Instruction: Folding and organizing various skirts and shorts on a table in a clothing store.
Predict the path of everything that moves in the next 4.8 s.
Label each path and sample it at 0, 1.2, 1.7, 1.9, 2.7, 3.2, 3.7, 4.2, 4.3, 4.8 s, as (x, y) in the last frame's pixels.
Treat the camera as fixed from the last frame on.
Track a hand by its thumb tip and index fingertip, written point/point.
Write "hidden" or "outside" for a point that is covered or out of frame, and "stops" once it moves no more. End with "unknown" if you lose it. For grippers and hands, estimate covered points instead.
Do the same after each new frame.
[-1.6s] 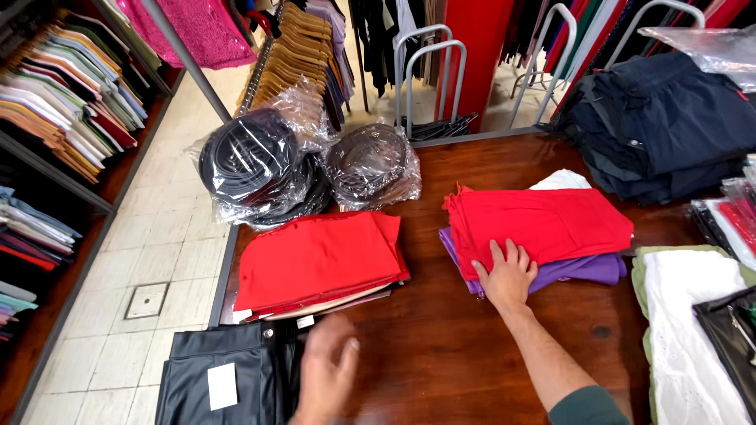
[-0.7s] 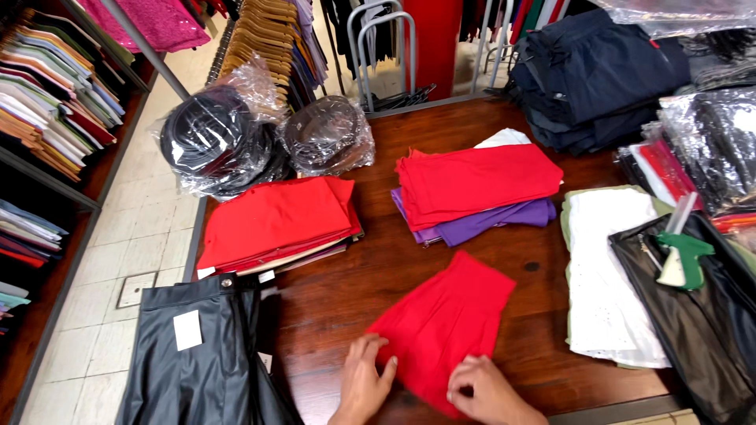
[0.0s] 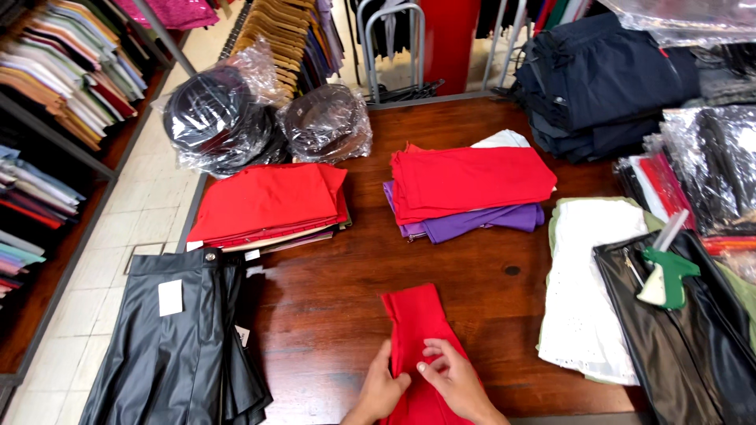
red pleated skirt: (423, 352) outside (378, 393) (392, 412) (402, 350) (390, 355) (393, 345) (393, 343) (392, 344) (388, 352)
left hand: (405, 375)/(408, 343) outside (366, 386)/(364, 373) (394, 380)/(392, 374) (333, 334)/(328, 323) (326, 335)/(327, 316) (379, 297)/(381, 270) (372, 297)/(373, 282) (373, 297)/(373, 289) (338, 336)/(337, 328)
right hand: (421, 365)/(422, 344) outside/(381, 386) (386, 392)/(414, 345) (393, 416)/(404, 365) (472, 314)/(473, 304) (465, 324)/(461, 308) (419, 296)/(405, 273) (410, 292)/(397, 267) (405, 293)/(392, 271) (436, 323)/(436, 317)

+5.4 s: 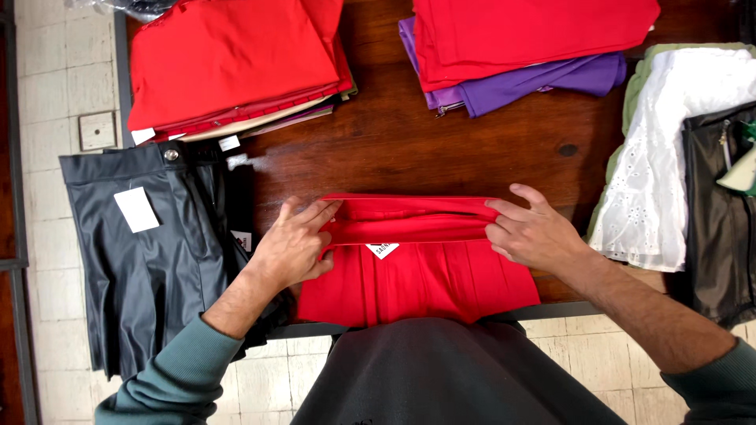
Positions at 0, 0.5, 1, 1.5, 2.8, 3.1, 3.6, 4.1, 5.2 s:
red pleated skirt: (413, 260) (409, 235) (412, 237) (417, 244) (419, 252) (416, 254) (422, 249) (422, 249) (429, 222)
left hand: (331, 255)/(322, 244) (334, 190)/(333, 170) (339, 224)/(334, 223) (324, 231)/(326, 229) (339, 238)/(341, 228) (332, 242)/(333, 232) (361, 299)/(358, 281) (355, 292)/(360, 284) (358, 269)/(362, 271)
right hand: (487, 240)/(497, 231) (470, 176)/(476, 148) (475, 210)/(482, 205) (504, 224)/(506, 217) (502, 223)/(511, 218) (501, 223)/(510, 218) (476, 297)/(487, 267) (497, 294)/(499, 270) (524, 243)/(520, 242)

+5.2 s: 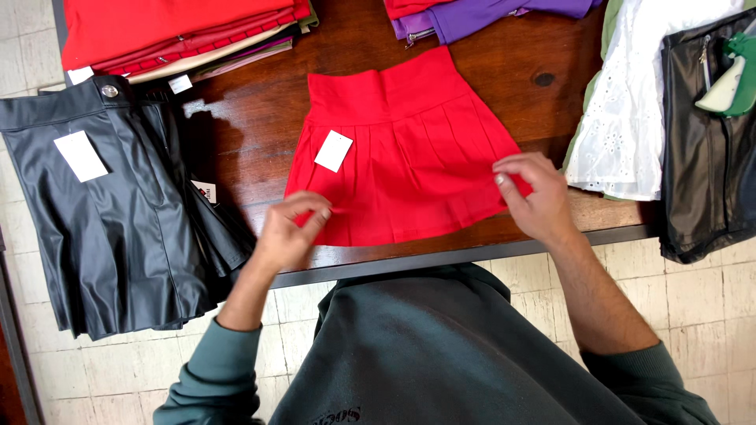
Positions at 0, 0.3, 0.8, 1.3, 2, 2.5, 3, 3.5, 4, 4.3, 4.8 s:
red pleated skirt: (397, 153) (397, 154) (394, 156) (407, 163) (367, 180) (155, 198) (105, 217) stops
red skirt with bow belt: outside outside outside outside outside outside outside outside outside outside (450, 138)
left hand: (329, 212)/(332, 214) (295, 168)/(302, 171) (308, 184)/(298, 176) (320, 189)/(309, 183) (330, 205)/(321, 197) (73, 253)/(72, 242) (140, 230)/(80, 192) (156, 226)/(119, 203) (249, 213)/(240, 199) (309, 199)/(304, 185) (391, 226)/(362, 163)
right hand: (499, 176)/(494, 174) (512, 135)/(508, 133) (482, 156)/(494, 134) (469, 153)/(461, 125) (389, 180)/(409, 154) (194, 201)/(181, 159) (291, 152)/(288, 142) outside outside (438, 134)/(440, 133) (403, 206)/(399, 167)

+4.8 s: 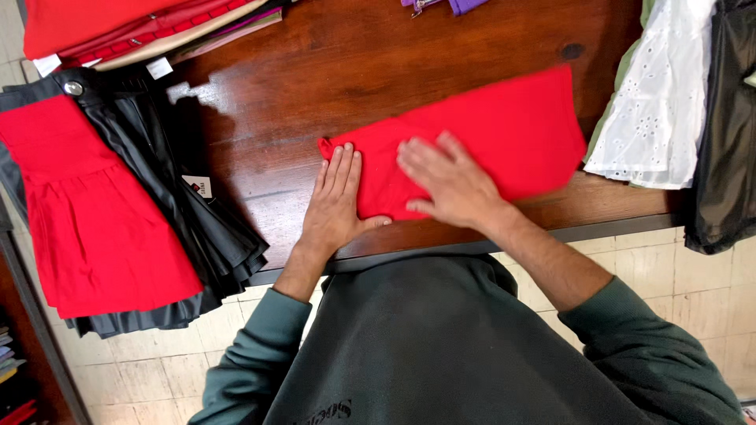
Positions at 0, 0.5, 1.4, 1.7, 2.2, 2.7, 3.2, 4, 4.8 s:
red skirt with bow belt: (456, 146) (446, 126) (437, 128) (430, 139) (422, 131) (397, 183) (377, 225) (398, 171) (401, 149)
left hand: (391, 223)/(359, 155) (394, 226)/(361, 153) (383, 212)/(359, 154) (340, 184)/(322, 160) (330, 199)/(329, 200) (360, 153)/(359, 152) (267, 184)/(286, 178) (348, 145)/(344, 118) (329, 130)/(326, 126)
right hand: (403, 203)/(400, 160) (397, 214)/(389, 168) (408, 217)/(399, 181) (392, 183)/(393, 182) (392, 191)/(390, 189) (465, 125)/(457, 122) (626, 97)/(632, 71) (432, 166)/(446, 129) (438, 158)/(447, 128)

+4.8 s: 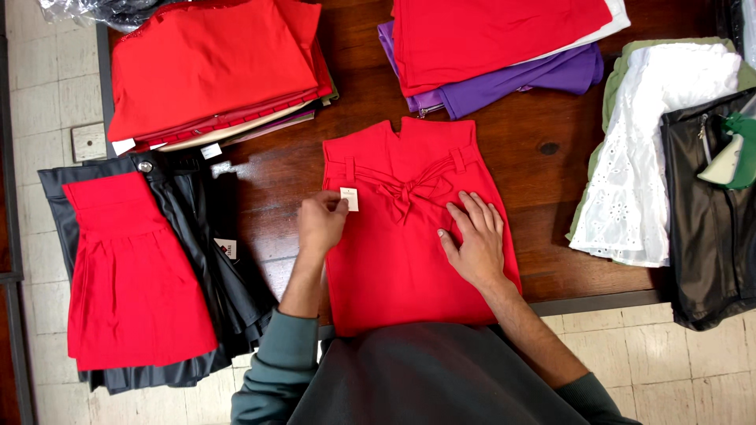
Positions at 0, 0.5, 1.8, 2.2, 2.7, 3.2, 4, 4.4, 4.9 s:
red skirt with bow belt: (416, 229) (416, 229) (416, 229) (406, 214) (408, 211) (396, 207) (399, 197) (397, 212) (402, 222)
left hand: (346, 203)/(343, 199) (338, 213)/(344, 204) (369, 320)/(355, 266) (369, 315)/(367, 289) (350, 289)/(350, 280) (296, 249)/(308, 249) (295, 240)/(304, 240) (305, 306)/(304, 299) (311, 243)/(304, 246)
right hand: (441, 231)/(448, 206) (441, 232)/(448, 207) (478, 305)/(475, 269) (500, 285)/(489, 280) (508, 244)/(508, 234) (514, 203)/(506, 221) (525, 212)/(525, 215) (517, 278)/(525, 279) (478, 226)/(495, 214)

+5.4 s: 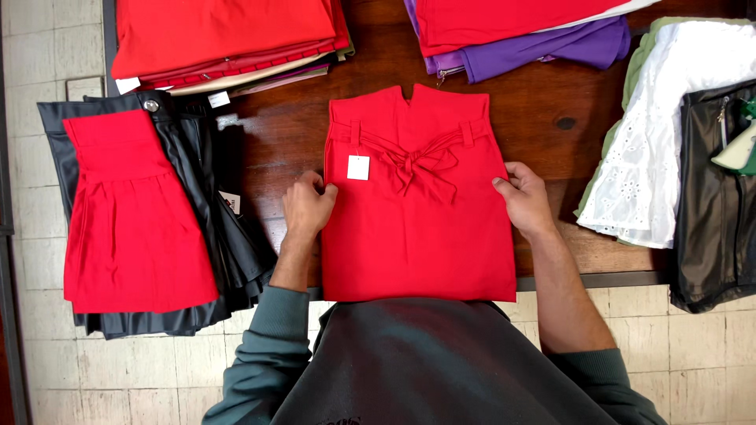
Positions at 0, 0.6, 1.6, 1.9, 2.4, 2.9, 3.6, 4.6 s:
red skirt with bow belt: (416, 198) (408, 193) (408, 199) (409, 197) (405, 193) (406, 196) (383, 199) outside
left hand: (331, 187)/(322, 190) (325, 178)/(325, 174) (325, 247)/(322, 237) (332, 237)/(329, 232) (326, 223)/(326, 221) (328, 206)/(319, 210) (302, 202)/(293, 196) (123, 27)/(131, 17)
right hand: (489, 180)/(488, 168) (484, 170)/(483, 167) (492, 232)/(500, 224) (487, 237)/(503, 222) (482, 216)/(479, 214) (479, 197)/(489, 203) (466, 195)/(478, 167) outside

